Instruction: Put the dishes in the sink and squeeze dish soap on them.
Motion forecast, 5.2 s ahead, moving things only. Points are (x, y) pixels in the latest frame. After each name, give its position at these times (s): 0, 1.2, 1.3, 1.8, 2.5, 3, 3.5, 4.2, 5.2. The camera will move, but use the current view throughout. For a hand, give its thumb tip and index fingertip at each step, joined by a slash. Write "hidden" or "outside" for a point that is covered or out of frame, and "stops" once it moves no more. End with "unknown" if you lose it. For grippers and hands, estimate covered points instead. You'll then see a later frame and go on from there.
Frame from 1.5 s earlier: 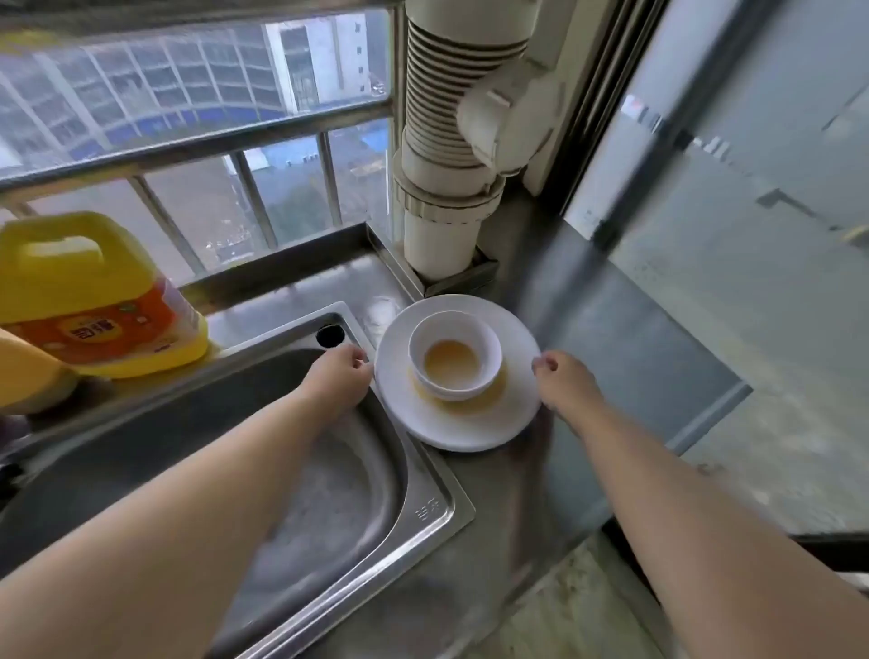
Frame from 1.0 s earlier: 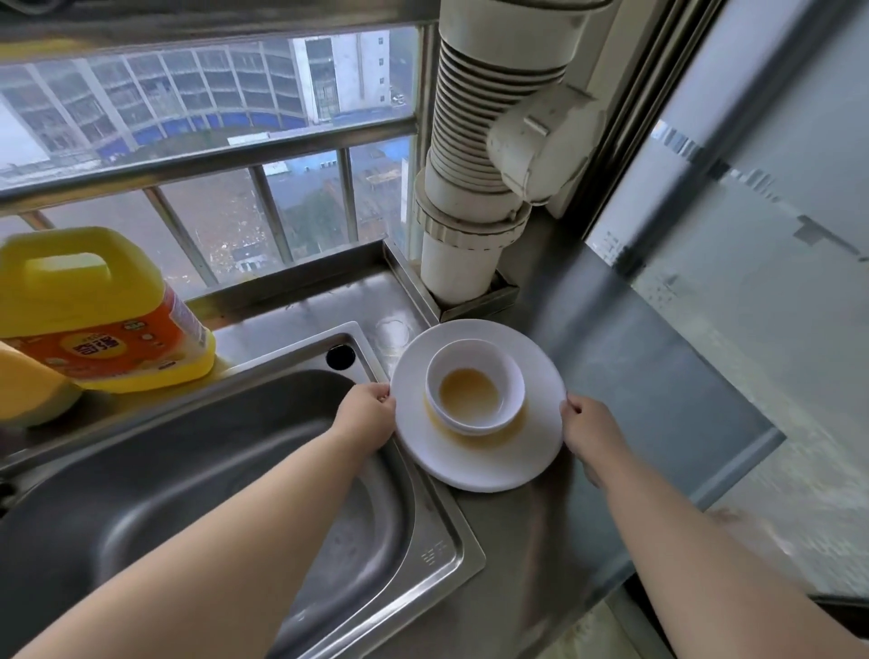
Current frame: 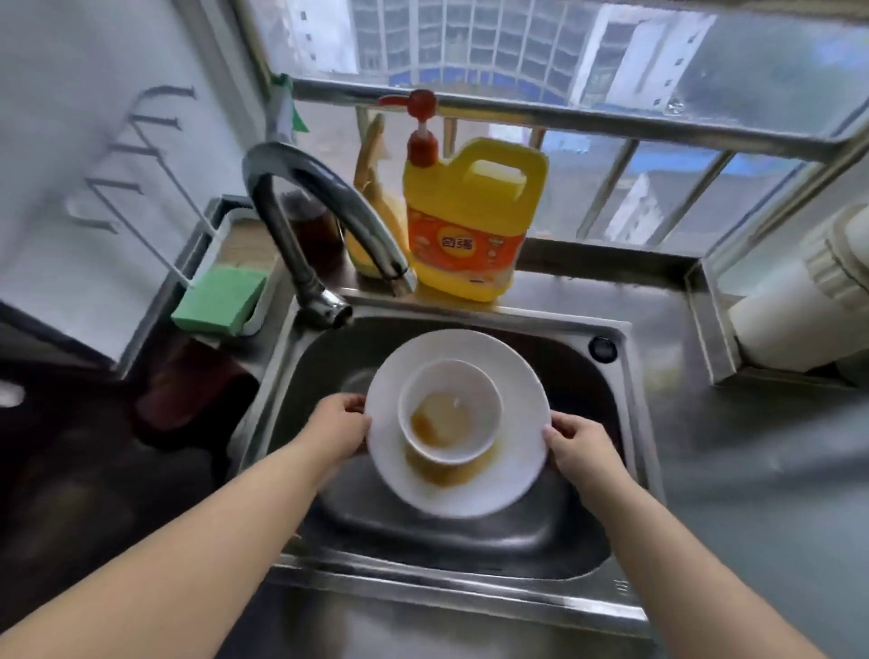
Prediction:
large white plate: (458, 424) (414, 453) (408, 449) stops
small white bowl: (449, 412) (404, 445) (397, 441) stops
yellow dish soap jug with red pump: (468, 221) (468, 221) (468, 221) (468, 221) (468, 226) (552, 303) (524, 474) (513, 484) (519, 493)
left hand: (373, 422)/(382, 409) (351, 436)/(346, 424) (351, 432)/(345, 418) (302, 394)/(309, 383) (332, 331)/(340, 320) (366, 383)/(376, 377) (367, 445)/(374, 439) (383, 472)/(390, 466) (456, 424)/(476, 460)
right hand: (543, 427)/(528, 416) (473, 456)/(482, 438) (468, 452)/(473, 434) (400, 385)/(399, 369) (481, 175)/(504, 121) (576, 248)/(594, 231) (497, 417)/(510, 405) (505, 442)/(508, 417) (500, 473)/(523, 479)

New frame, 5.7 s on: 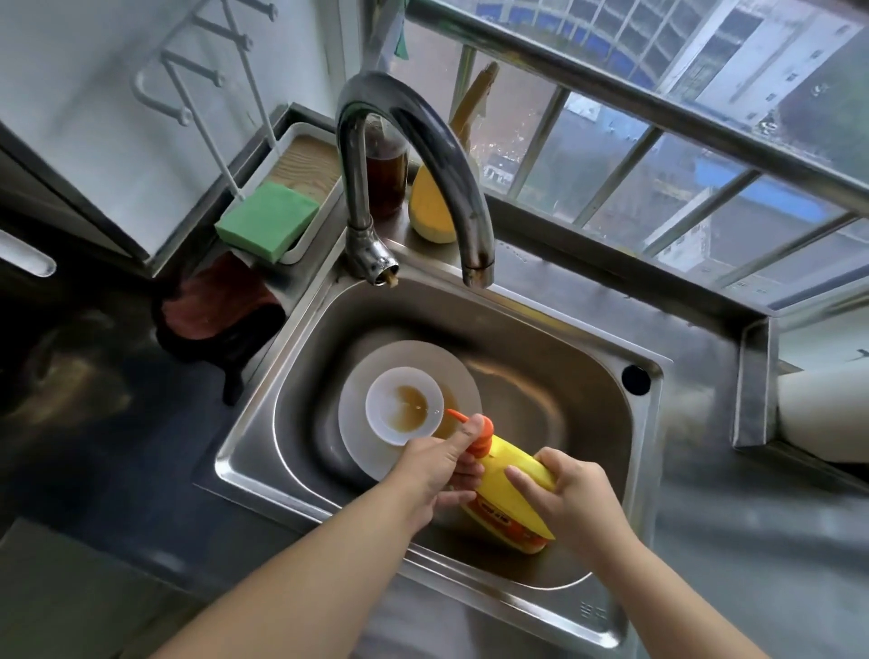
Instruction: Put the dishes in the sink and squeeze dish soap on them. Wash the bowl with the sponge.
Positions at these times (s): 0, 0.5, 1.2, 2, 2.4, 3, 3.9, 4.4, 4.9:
yellow dish soap jug with red pump: (512, 493) (515, 495) (529, 480) (522, 479) (521, 479) (593, 400) (556, 206) stops
left hand: (482, 414)/(480, 449) (487, 416)/(481, 450) (513, 377)/(511, 419) (507, 374)/(503, 418) (504, 386)/(494, 419) (470, 383)/(460, 381) (396, 332)/(391, 339) (331, 333)/(333, 336) (267, 234)/(256, 255)
right hand: (506, 469)/(525, 480) (512, 471)/(528, 475) (532, 434)/(546, 450) (521, 430)/(536, 449) (517, 432)/(532, 452) (599, 376)/(619, 382) (581, 160)/(628, 108) (446, 349)/(454, 337) (361, 361)/(362, 356)

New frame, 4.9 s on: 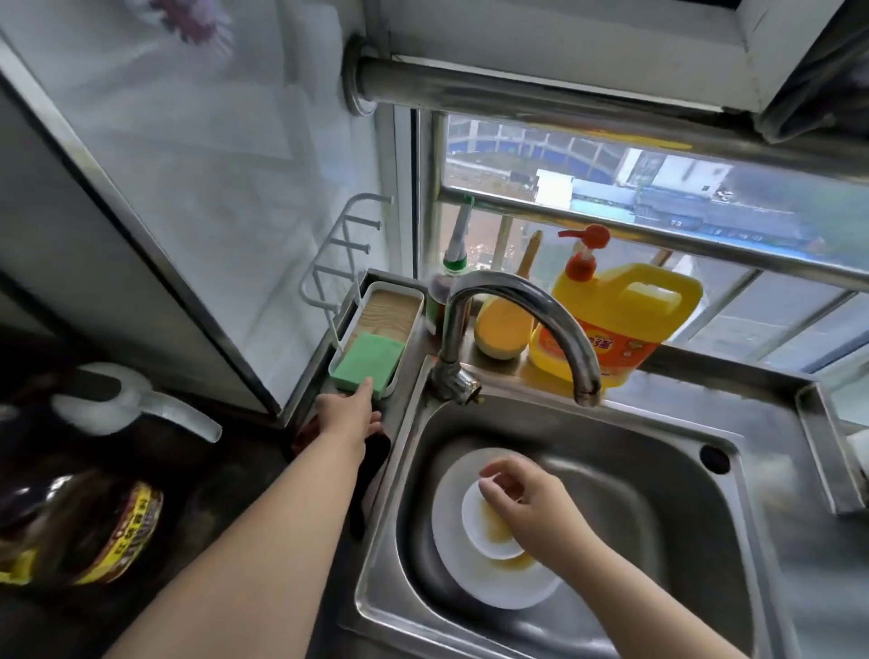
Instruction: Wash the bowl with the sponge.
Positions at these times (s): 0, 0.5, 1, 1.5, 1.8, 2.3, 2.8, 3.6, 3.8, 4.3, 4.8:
small white bowl: (494, 520) (494, 520) (494, 520) (494, 520) (495, 518) (500, 527) (506, 512) (565, 518) (578, 526) (609, 526) (638, 514)
green sponge: (368, 363) (359, 377) (497, 506) (584, 553) (580, 561) (595, 565) (606, 583) (650, 583) (655, 588) (676, 605) (702, 614)
left hand: (370, 377)/(356, 394) (361, 396)/(336, 397) (485, 535)/(486, 532) (470, 516)/(460, 507) (463, 511)/(458, 503) (465, 519)/(458, 516) (475, 521)/(475, 509) (558, 532)/(536, 492) (585, 530)/(552, 489) (630, 566)/(597, 508) (652, 552)/(627, 490)
right hand: (481, 479)/(479, 475) (470, 482)/(466, 483) (517, 478)/(507, 463) (585, 525)/(584, 528) (579, 533)/(576, 533) (590, 536)/(590, 534) (603, 551)/(602, 548) (648, 548)/(645, 547) (653, 552)/(650, 552) (675, 569)/(671, 567) (704, 576)/(696, 573)

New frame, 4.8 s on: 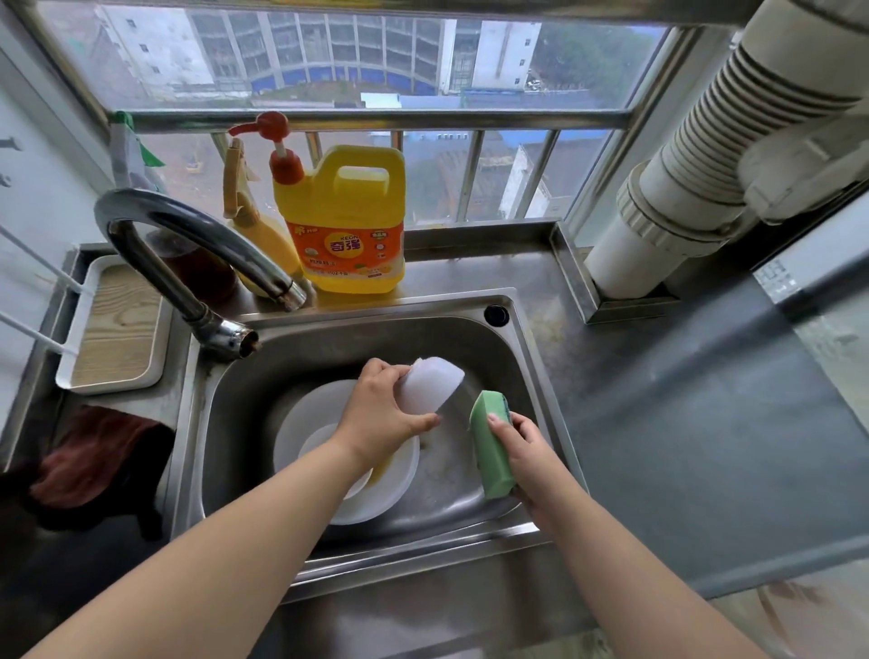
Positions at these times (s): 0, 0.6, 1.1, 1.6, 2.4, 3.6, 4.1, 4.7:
small white bowl: (429, 387) (401, 426) (375, 427) (363, 402) (359, 393) (353, 394) (344, 391) (354, 388)
green sponge: (492, 443) (409, 451) (380, 410) (367, 428) (358, 431) (349, 426) (345, 426) (364, 436)
left hand: (441, 414)/(416, 371) (389, 422)/(393, 432) (360, 416)/(364, 424) (347, 403)/(354, 412) (336, 394)/(352, 398) (334, 368)/(353, 385) (327, 382)/(338, 394) (349, 404)/(350, 387)
right hand: (485, 414)/(492, 413) (393, 458)/(393, 428) (403, 414)/(372, 411) (351, 429)/(343, 417) (349, 440)/(327, 412) (354, 430)/(326, 399) (353, 444)/(321, 417) (348, 413)/(332, 396)

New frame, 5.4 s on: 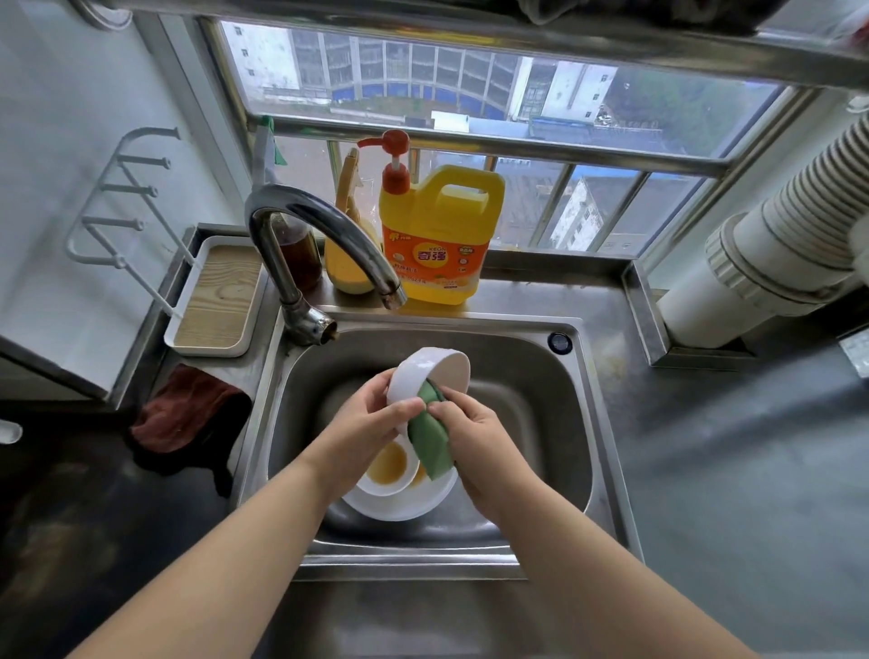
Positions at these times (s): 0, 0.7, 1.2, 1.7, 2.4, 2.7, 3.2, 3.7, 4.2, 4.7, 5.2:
small white bowl: (429, 386) (419, 391) (428, 396) (426, 379) (421, 372) (418, 379) (428, 364) (435, 364) (435, 365) (425, 381) (423, 362)
green sponge: (430, 433) (423, 434) (435, 440) (426, 420) (421, 419) (422, 414) (436, 395) (445, 404) (449, 401) (439, 408) (443, 402)
left hand: (424, 404)/(429, 378) (419, 400)/(415, 387) (425, 366)/(424, 393) (420, 394)/(423, 377) (414, 379)/(422, 363) (411, 347)/(417, 380) (415, 362)/(426, 371) (442, 392)/(432, 370) (442, 363)/(436, 366) (437, 342)/(425, 386) (421, 359)/(428, 371)
right hand: (425, 402)/(413, 387) (421, 397)/(405, 391) (418, 438)/(401, 409) (411, 409)/(400, 388) (411, 398)/(396, 383) (416, 425)/(396, 393) (418, 401)/(411, 374) (439, 379)/(424, 369) (445, 376)/(430, 359) (424, 412)/(410, 386) (429, 387)/(414, 366)

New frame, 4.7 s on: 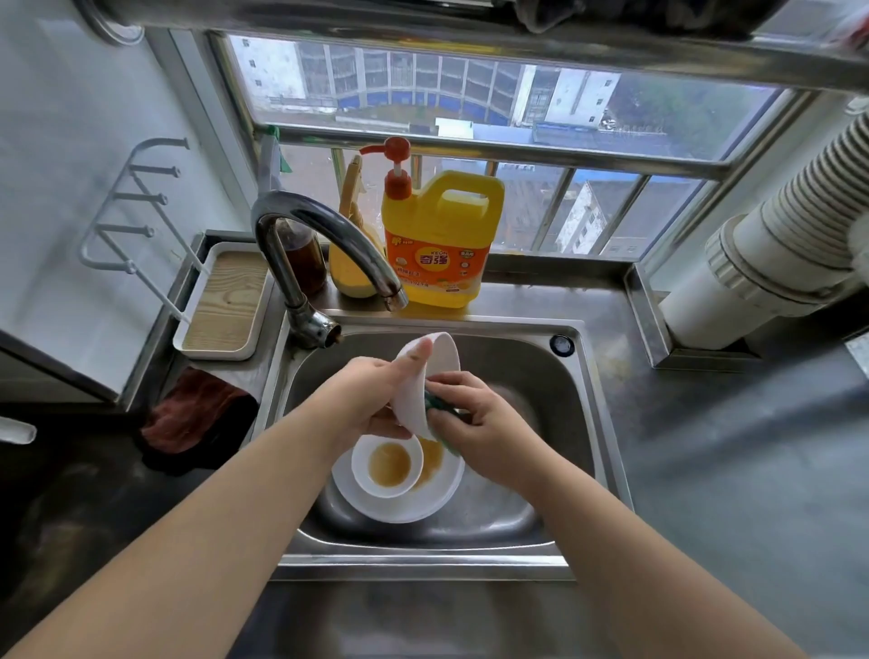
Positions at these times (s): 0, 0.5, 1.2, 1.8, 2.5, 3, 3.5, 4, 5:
small white bowl: (426, 382) (425, 363) (431, 357) (435, 367) (435, 385) (389, 362) (433, 392) (411, 378) (430, 393)
green sponge: (440, 409) (444, 402) (442, 390) (436, 369) (442, 353) (475, 414) (458, 448) (479, 371) (464, 360)
left hand: (437, 343)/(426, 387) (422, 360)/(430, 373) (430, 350)/(432, 363) (420, 358)/(431, 374) (412, 372)/(422, 392) (362, 353)/(372, 368) (418, 418)/(407, 358) (410, 379)/(414, 383) (431, 375)/(439, 384)
right hand: (426, 412)/(411, 387) (430, 387)/(416, 367) (430, 393)/(415, 366) (446, 374)/(430, 336) (472, 393)/(441, 374) (483, 413)/(458, 336) (473, 443)/(468, 430) (502, 381)/(472, 339) (458, 369)/(461, 323)

